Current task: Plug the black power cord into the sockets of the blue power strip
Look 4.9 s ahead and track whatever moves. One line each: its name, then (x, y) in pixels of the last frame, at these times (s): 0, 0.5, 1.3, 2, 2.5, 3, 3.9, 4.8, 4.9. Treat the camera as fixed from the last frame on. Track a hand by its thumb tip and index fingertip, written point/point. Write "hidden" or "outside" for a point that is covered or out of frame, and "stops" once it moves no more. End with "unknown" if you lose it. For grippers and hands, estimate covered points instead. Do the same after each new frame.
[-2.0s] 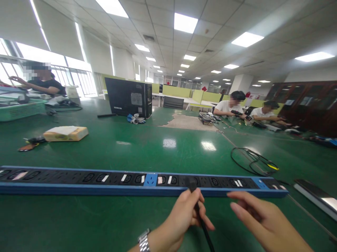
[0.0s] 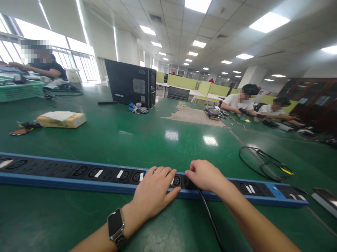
black power cord with plug: (203, 201) (194, 207) (194, 201) (134, 196) (139, 196) (144, 197) (128, 186) (86, 194) (87, 193)
left hand: (179, 187)/(178, 172) (179, 189)/(178, 188) (195, 178)/(201, 195) (142, 172)/(140, 194) (149, 176)/(148, 198) (152, 177)/(154, 197) (131, 163)/(132, 181) (106, 175)/(101, 190) (106, 174)/(102, 189)
right hand: (186, 171)/(191, 176) (186, 174)/(189, 175) (201, 177)/(198, 178) stops

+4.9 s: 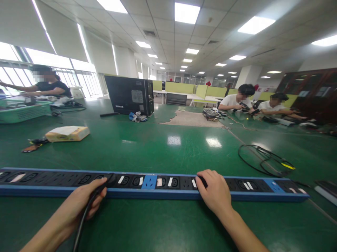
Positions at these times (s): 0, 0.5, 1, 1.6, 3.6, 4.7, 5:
black power cord with plug: (93, 198) (85, 191) (141, 191) (135, 199) (144, 196) (231, 225) (279, 186)
left hand: (109, 181)/(105, 195) (100, 176)/(100, 190) (145, 170)/(150, 183) (147, 176)/(141, 196) (151, 184)/(152, 196) outside (178, 183)/(177, 174)
right hand: (199, 177)/(198, 178) (199, 177)/(197, 177) (199, 177)/(197, 177) (199, 178)/(197, 177) (199, 178)/(196, 177) (231, 209)/(220, 206) (277, 180)/(279, 186)

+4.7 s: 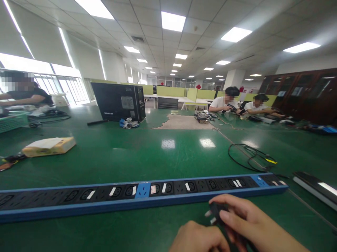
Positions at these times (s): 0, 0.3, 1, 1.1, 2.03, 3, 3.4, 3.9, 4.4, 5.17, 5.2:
black power cord with plug: (221, 224) (263, 181) (265, 177) (263, 175) (263, 176) (261, 177) (261, 178) (262, 178) (265, 169) (254, 176) (254, 176)
left hand: outside (172, 189)/(171, 180) (170, 188)/(168, 179) (170, 188)/(168, 179) (170, 188)/(168, 180) (176, 196)/(168, 179) stops
right hand: (220, 209)/(212, 207) (262, 176)/(264, 181) (259, 172)/(264, 179) (258, 172)/(263, 178) (256, 175)/(263, 182) (255, 177)/(264, 182) (255, 176)/(264, 182) (255, 177)/(263, 182) (254, 168)/(258, 172) (246, 173)/(254, 179) (246, 173)/(254, 179)

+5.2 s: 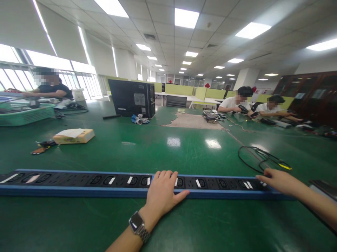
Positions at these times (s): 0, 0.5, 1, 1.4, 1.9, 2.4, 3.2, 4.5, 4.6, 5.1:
black power cord with plug: (265, 179) (265, 181) (264, 182) (264, 181) (284, 159) (262, 198) (262, 211) (261, 213) (261, 214) (259, 208)
left hand: (188, 191)/(178, 175) (189, 192)/(179, 175) (188, 192)/(179, 175) (188, 191)/(179, 174) (189, 190)/(179, 174) (189, 191)/(178, 174) (189, 191)/(178, 174) (200, 178)/(193, 174) (194, 183)/(187, 174) (189, 195)/(183, 175)
right hand: (257, 175)/(265, 182) (257, 178)/(263, 185) (257, 178)/(264, 186) (257, 179)/(264, 185) (267, 158)/(274, 166) (228, 174)/(238, 180) (228, 178)/(235, 182) (227, 178)/(234, 181) (228, 178)/(234, 181) (231, 175)/(238, 179)

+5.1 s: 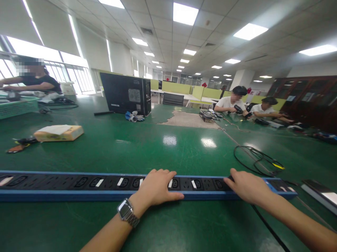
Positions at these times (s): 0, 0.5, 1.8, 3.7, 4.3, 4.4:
black power cord with plug: (255, 209) (234, 198) (200, 200) (203, 202) (202, 208) (202, 208)
left hand: (184, 197)/(178, 175) (184, 197)/(178, 175) (182, 198)/(178, 175) (197, 185)/(199, 186) (202, 193)/(204, 204) (202, 193)/(204, 205)
right hand: (227, 175)/(234, 179) (205, 173)/(212, 179) (182, 182)/(187, 180) unknown

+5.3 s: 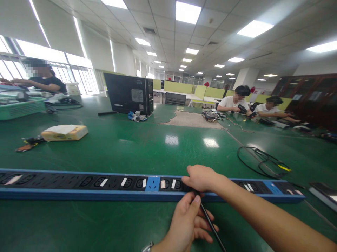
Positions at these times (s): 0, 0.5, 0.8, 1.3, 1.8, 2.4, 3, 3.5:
black power cord with plug: (203, 209) (197, 209) (197, 208) (197, 205) (196, 201) (174, 163) (140, 199) (141, 200)
left hand: (201, 194)/(202, 197) (196, 192)/(197, 196) (194, 190)/(197, 195) (194, 188)/(197, 192) (195, 182)/(199, 192) (170, 140)/(178, 145) (149, 178)/(149, 195) (155, 181)/(149, 200)
right hand: (184, 178)/(190, 177) (184, 176)/(189, 180) (184, 177)/(188, 176) (181, 175)/(183, 176) (199, 176)/(197, 180) stops

